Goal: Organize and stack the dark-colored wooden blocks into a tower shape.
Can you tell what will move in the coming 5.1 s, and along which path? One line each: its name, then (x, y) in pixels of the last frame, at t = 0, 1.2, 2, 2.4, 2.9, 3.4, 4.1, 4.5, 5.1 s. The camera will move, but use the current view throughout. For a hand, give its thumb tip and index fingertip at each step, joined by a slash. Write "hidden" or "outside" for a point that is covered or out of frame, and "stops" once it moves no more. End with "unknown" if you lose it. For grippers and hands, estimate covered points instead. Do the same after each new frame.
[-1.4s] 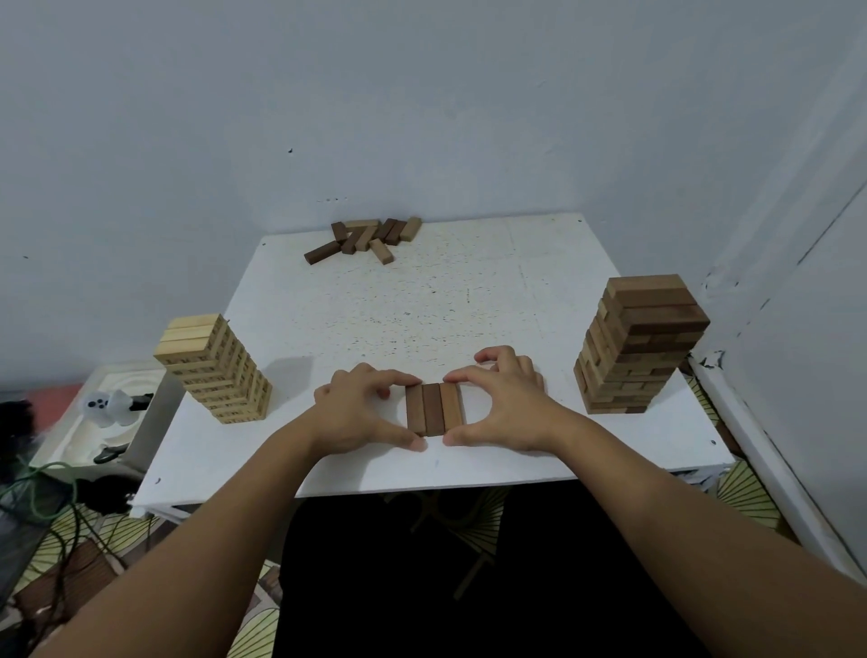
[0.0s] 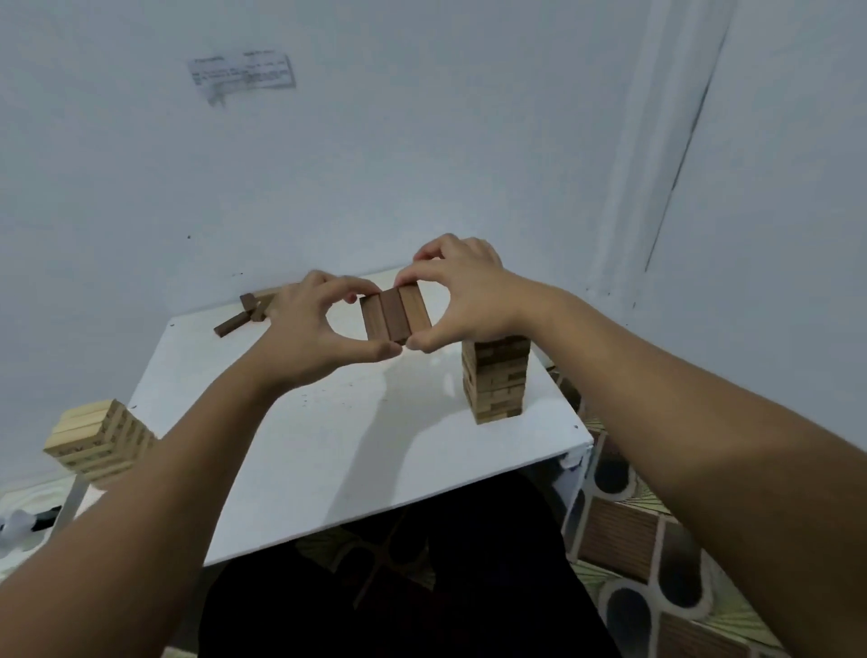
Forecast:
set of three brown wooden blocks: (396, 315) (492, 316) stops
left hand: (396, 346)/(380, 290) (492, 348)/(466, 291) (485, 342)/(471, 307) (496, 342)/(479, 291) (493, 335)/(484, 296) (499, 339)/(471, 278) (294, 351)/(274, 327) (272, 361)/(269, 346) (292, 321)/(294, 317)
right hand: (409, 338)/(393, 280) (512, 342)/(491, 282) (516, 335)/(498, 291) (508, 338)/(492, 287) (503, 338)/(489, 293) (508, 338)/(489, 275) (333, 283)/(339, 260) (314, 351)/(317, 336) (316, 313)/(301, 287)

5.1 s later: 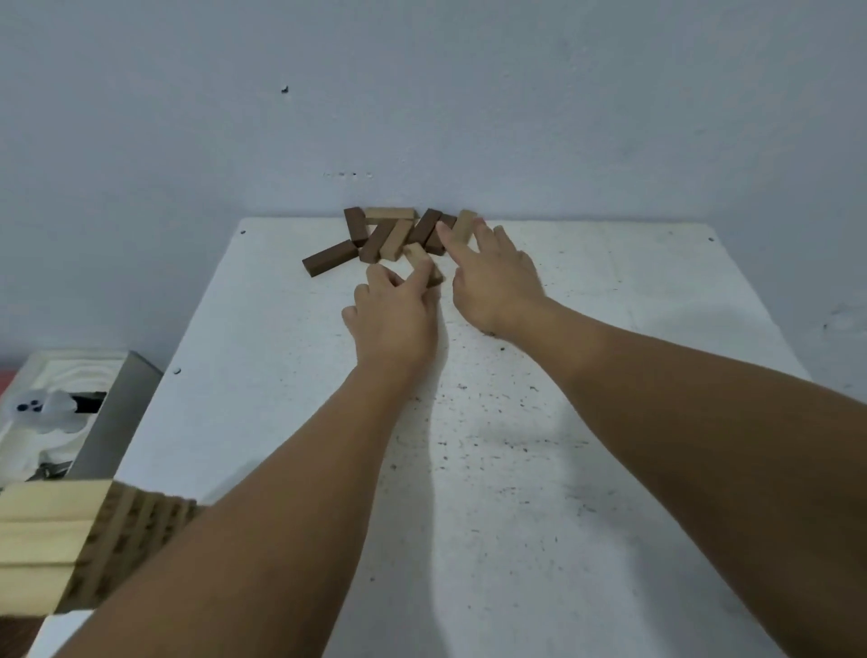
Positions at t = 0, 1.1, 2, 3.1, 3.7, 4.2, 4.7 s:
set of three wooden blocks, tan-dark-tan: (431, 235) (482, 470) (543, 604) (521, 574) (525, 577) stops
left hand: (427, 282)/(427, 270) (407, 527)/(475, 506) outside/(522, 627) outside/(491, 507) outside/(477, 553) outside/(497, 634) outside/(480, 542)
right hand: (463, 274)/(447, 221) (538, 525)/(482, 474) outside/(596, 526) (608, 595)/(577, 549) (602, 596)/(574, 570) (603, 597)/(578, 569) (596, 646)/(576, 526)

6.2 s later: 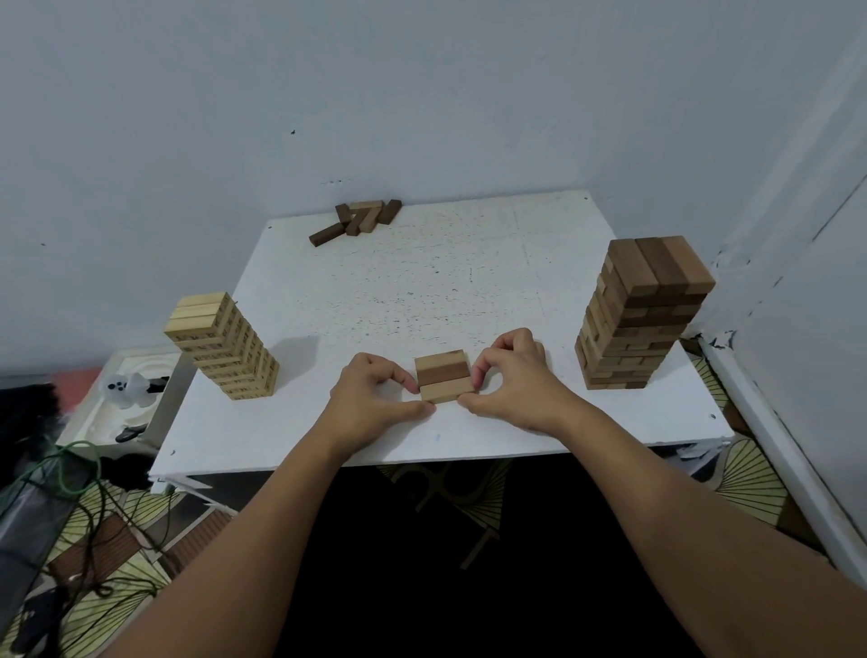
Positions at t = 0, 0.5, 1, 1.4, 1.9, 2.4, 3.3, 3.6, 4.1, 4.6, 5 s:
set of three wooden blocks, tan-dark-tan: (443, 374) (444, 375) (445, 375) (410, 309) (543, 232) (659, 242) (662, 251) stops
left hand: (435, 408)/(419, 387) (436, 409)/(403, 350) (438, 407)/(428, 357) (401, 343)/(391, 288) (533, 276)/(521, 212) (658, 268)/(630, 217) (656, 281)/(626, 228) (637, 282)/(626, 231) (601, 237)/(541, 190) (382, 293)/(376, 283) (362, 285)/(362, 272)
right hand: (460, 401)/(475, 390) (461, 398)/(463, 338) (460, 398)/(449, 347) (428, 336)/(421, 279) (569, 261)/(555, 191) (686, 271)/(670, 198) (689, 279)/(669, 219) (692, 282)/(667, 223) (711, 160)/(697, 130) (442, 231)/(442, 224) (415, 277)/(409, 253)

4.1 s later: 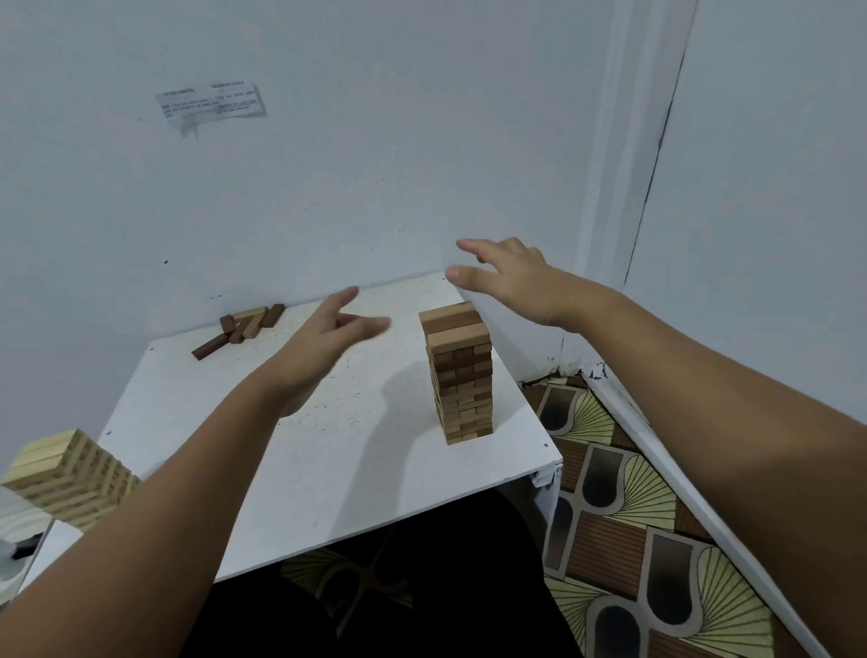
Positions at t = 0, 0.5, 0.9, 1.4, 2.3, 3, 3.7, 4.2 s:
set of three wooden blocks, dark-tan-dark: (253, 324) (253, 324) (253, 324) (251, 323) (276, 372) (307, 455) stops
left hand: (394, 326)/(363, 291) (247, 397)/(243, 389) (238, 390)/(241, 377) (243, 353)/(232, 323) (256, 397)/(269, 385) (306, 476)/(293, 456) (302, 474)/(289, 437) (302, 473)/(285, 441)
right hand: (446, 266)/(456, 239) (281, 338)/(287, 330) (289, 374)/(283, 353) (284, 339)/(262, 311) (301, 392)/(270, 371) (326, 453)/(312, 416) (333, 455)/(330, 415) (332, 455)/(332, 419)

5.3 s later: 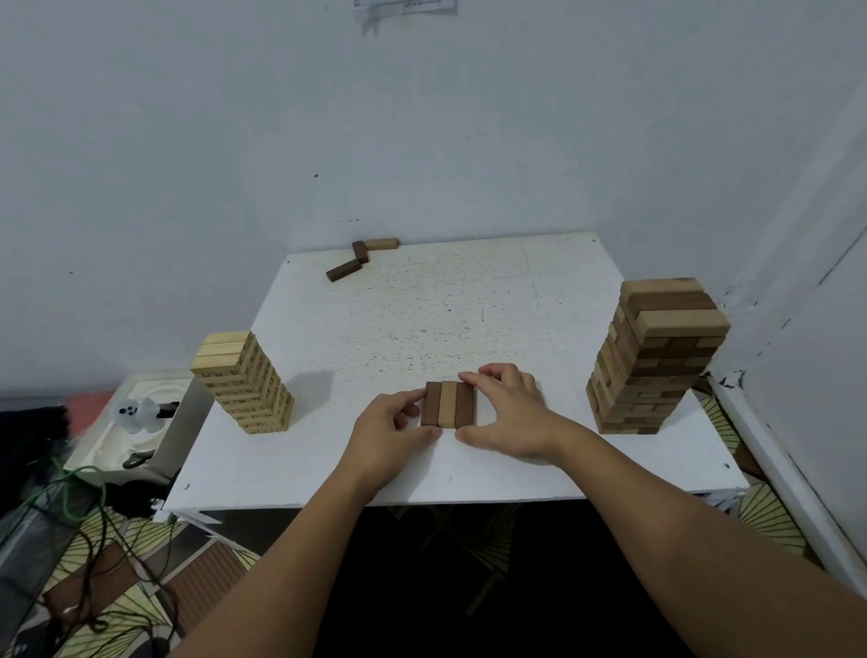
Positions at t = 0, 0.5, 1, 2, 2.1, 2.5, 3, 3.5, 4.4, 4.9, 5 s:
set of three wooden blocks, dark-tan-dark: (448, 404) (450, 406) (450, 407) (448, 415) (448, 415) (448, 414) (415, 332) (555, 274) (669, 289) stops
left hand: (435, 424)/(429, 387) (435, 425)/(431, 387) (435, 429)/(425, 405) (448, 441)/(441, 387) (449, 441)/(441, 386) (448, 440)/(443, 387) (412, 368)/(405, 312) (559, 310)/(545, 253) (676, 315)/(659, 271) (666, 329)/(640, 275) (663, 327)/(643, 278)
right hand: (459, 428)/(461, 370) (456, 431)/(460, 379) (456, 431)/(458, 379) (459, 442)/(455, 385) (458, 443)/(454, 386) (456, 442)/(451, 386) (431, 365)/(418, 304) (582, 305)/(561, 238) (697, 320)/(674, 261) (708, 329)/(675, 269) (709, 331)/(675, 269)

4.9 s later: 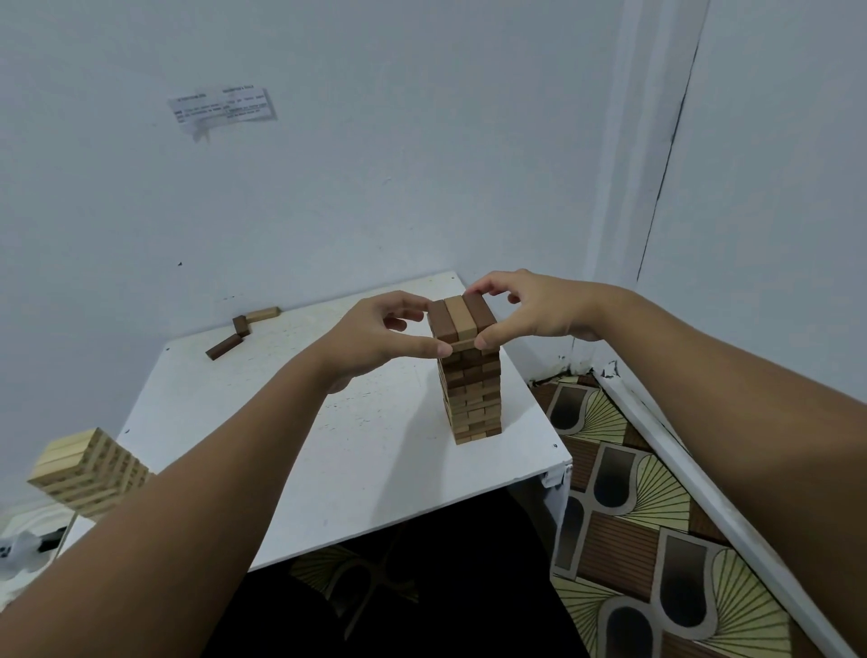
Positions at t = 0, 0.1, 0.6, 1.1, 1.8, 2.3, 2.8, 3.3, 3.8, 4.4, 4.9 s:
set of three wooden blocks, dark-dark-tan: (241, 327) (241, 327) (241, 327) (241, 327) (241, 327) (241, 327) (241, 326) (245, 328) (259, 344) (286, 409) (317, 487)
left hand: (448, 347)/(436, 308) (447, 347)/(437, 310) (446, 347)/(439, 313) (449, 348)/(432, 298) (256, 385)/(231, 351) (235, 384)/(230, 365) (239, 355)/(225, 321) (241, 349)/(251, 330) (242, 357)/(265, 349) (275, 423)/(295, 427) (306, 513)/(323, 491)
right hand: (477, 342)/(462, 297) (478, 343)/(462, 298) (475, 344)/(457, 299) (468, 335)/(458, 281) (274, 324)/(281, 299) (278, 367)/(275, 346) (284, 335)/(254, 313) (286, 330)/(261, 314) (276, 338)/(264, 346) (298, 410)/(293, 411) (326, 497)/(322, 488)

